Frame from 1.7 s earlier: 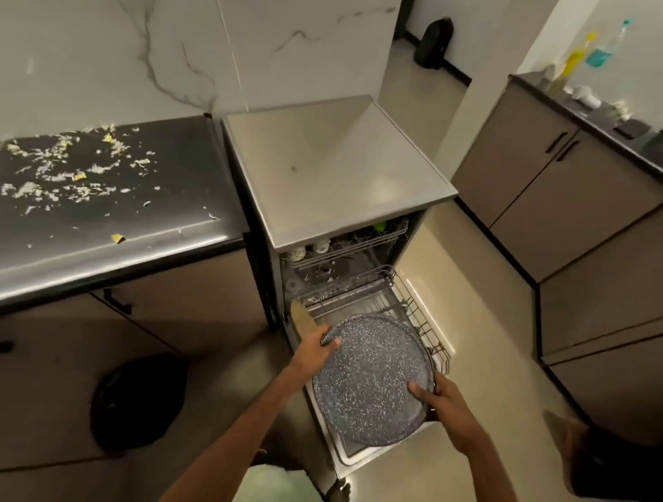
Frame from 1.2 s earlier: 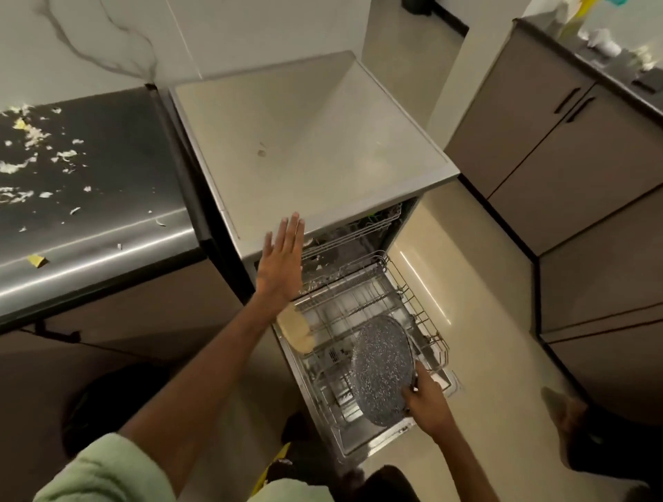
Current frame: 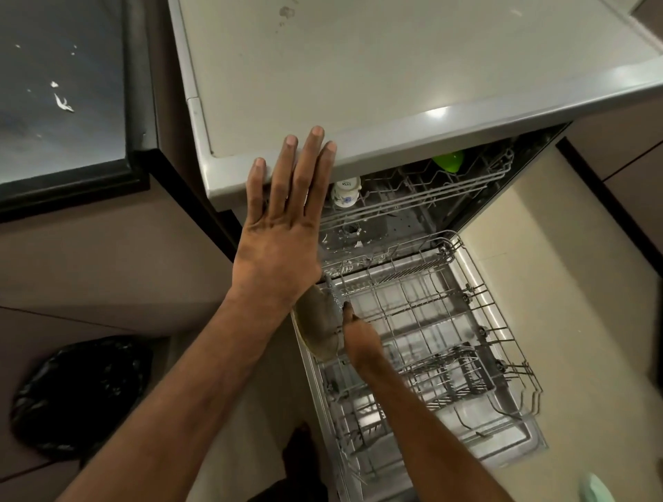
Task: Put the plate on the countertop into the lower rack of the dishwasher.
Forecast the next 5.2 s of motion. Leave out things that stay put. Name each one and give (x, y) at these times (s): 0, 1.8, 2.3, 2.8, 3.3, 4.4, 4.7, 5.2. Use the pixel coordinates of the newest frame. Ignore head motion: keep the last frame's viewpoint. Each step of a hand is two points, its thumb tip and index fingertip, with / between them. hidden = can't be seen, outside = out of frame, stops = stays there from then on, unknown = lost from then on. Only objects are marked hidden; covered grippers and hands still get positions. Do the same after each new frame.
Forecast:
left hand: (298, 231)/(321, 139) (303, 249)/(317, 145) (289, 415)/(249, 297) unknown
right hand: (346, 328)/(359, 303) (354, 367)/(354, 359) (396, 359)/(374, 343) outside unknown

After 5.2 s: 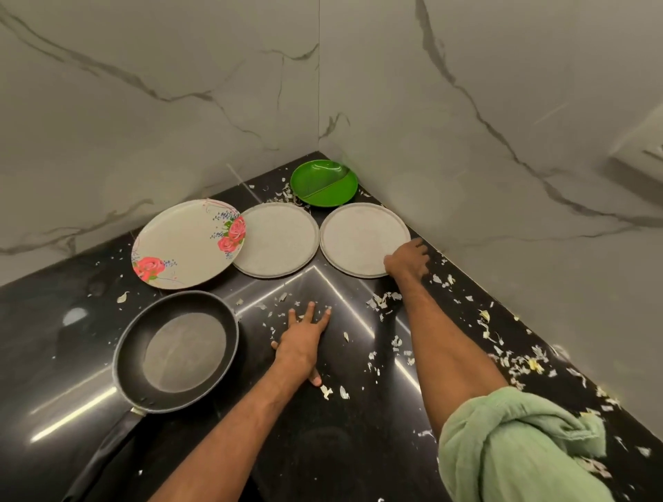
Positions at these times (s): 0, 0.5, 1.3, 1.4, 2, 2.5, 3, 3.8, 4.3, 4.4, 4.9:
plain white plate: (365, 239) (377, 259) outside outside hidden hidden hidden outside outside outside outside
left hand: (311, 384)/(327, 308) (319, 377)/(326, 306) outside outside unknown
right hand: (388, 258)/(421, 245) (404, 278)/(408, 274) outside outside unknown

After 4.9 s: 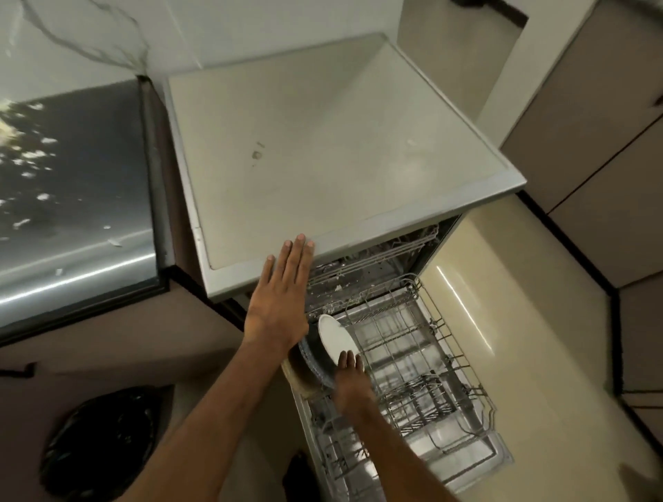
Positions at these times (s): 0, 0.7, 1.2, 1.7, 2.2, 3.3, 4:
left hand: (294, 302)/(303, 242) outside outside outside outside outside outside
right hand: (351, 383)/(348, 345) (16, 397)/outside outside outside outside outside outside

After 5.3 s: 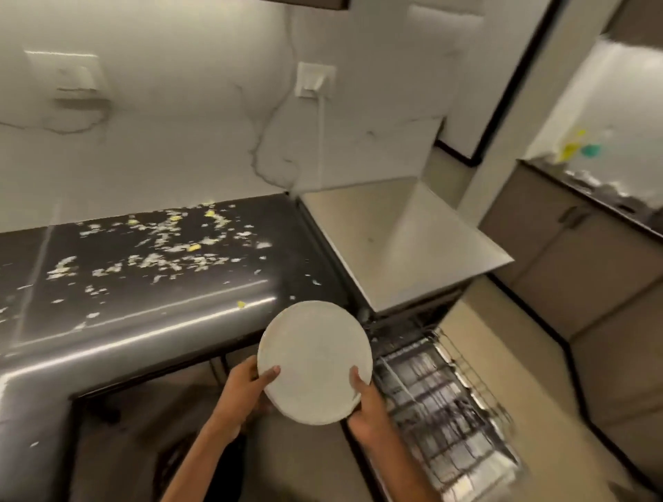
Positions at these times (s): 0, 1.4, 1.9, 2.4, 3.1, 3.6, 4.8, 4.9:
plain white plate: (314, 362) (457, 373) (421, 370) (410, 363) (410, 368) stops
left hand: (278, 369)/(278, 360) (449, 310)/(459, 277) (442, 303)/(451, 274) (446, 302)/(452, 273) (446, 302)/(452, 274) (443, 301)/(452, 273) (419, 411)/(391, 386) (402, 423)/(373, 400)
right hand: (346, 371)/(341, 366) (474, 409)/(462, 382) (418, 383)/(413, 366) (404, 376)/(401, 358) (406, 378)/(405, 361) (404, 377)/(410, 361) (435, 407)/(420, 376) (411, 410)/(396, 382)

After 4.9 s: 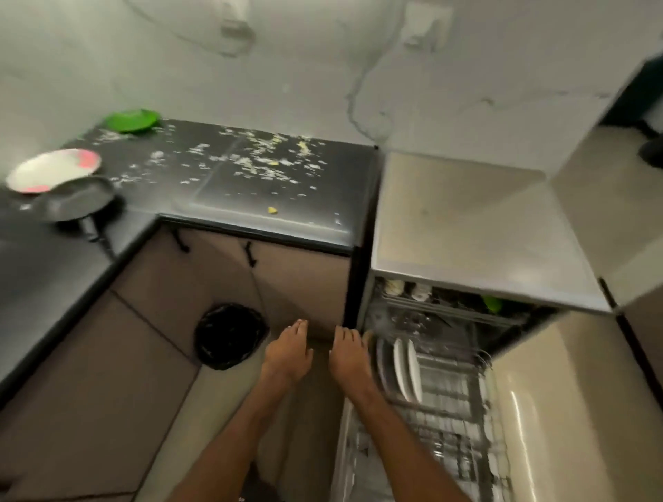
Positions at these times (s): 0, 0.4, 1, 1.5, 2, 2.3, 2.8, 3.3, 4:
white plate with pink roses: (53, 170) (53, 170) (53, 170) (53, 170) (53, 170) (53, 170) (53, 170) (87, 162) (142, 98)
left hand: (310, 346)/(303, 317) (195, 297)/(189, 277) (129, 238)/(120, 228) (155, 213)/(138, 203) (150, 176)/(134, 177) (162, 178)/(147, 184) (161, 179)/(150, 184) (160, 175)/(139, 163) (108, 118)/(129, 121)
right hand: (336, 351)/(341, 325) (210, 286)/(219, 261) (144, 233)/(150, 213) (153, 191)/(152, 185) (152, 168)/(153, 165) (145, 157)/(144, 155) (92, 146)/(107, 149) (117, 159)/(117, 157) (148, 135)/(159, 132)

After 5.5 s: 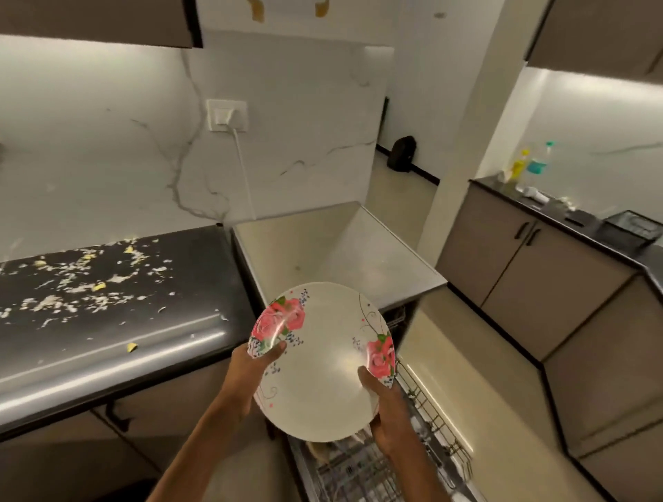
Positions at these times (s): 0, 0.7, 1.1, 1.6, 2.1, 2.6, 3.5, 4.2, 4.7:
white plate with pink roses: (321, 360) (403, 325) (443, 337) (458, 373) (408, 375) (382, 381) (378, 385) (381, 390) (381, 390)
left hand: (285, 349)/(283, 342) (370, 303)/(366, 300) (387, 340)/(387, 329) (394, 320)/(398, 296) (377, 326)/(383, 292) (370, 324)/(383, 292) (372, 324)/(384, 289) (372, 329)/(382, 293) (396, 428)/(391, 421)
right hand: (350, 372)/(352, 369) (436, 350)/(433, 351) (474, 354)/(476, 349) (483, 386)/(480, 374) (420, 374)/(414, 371) (393, 380)/(388, 370) (391, 394)/(394, 381) (413, 390)/(414, 379) (431, 422)/(425, 412)

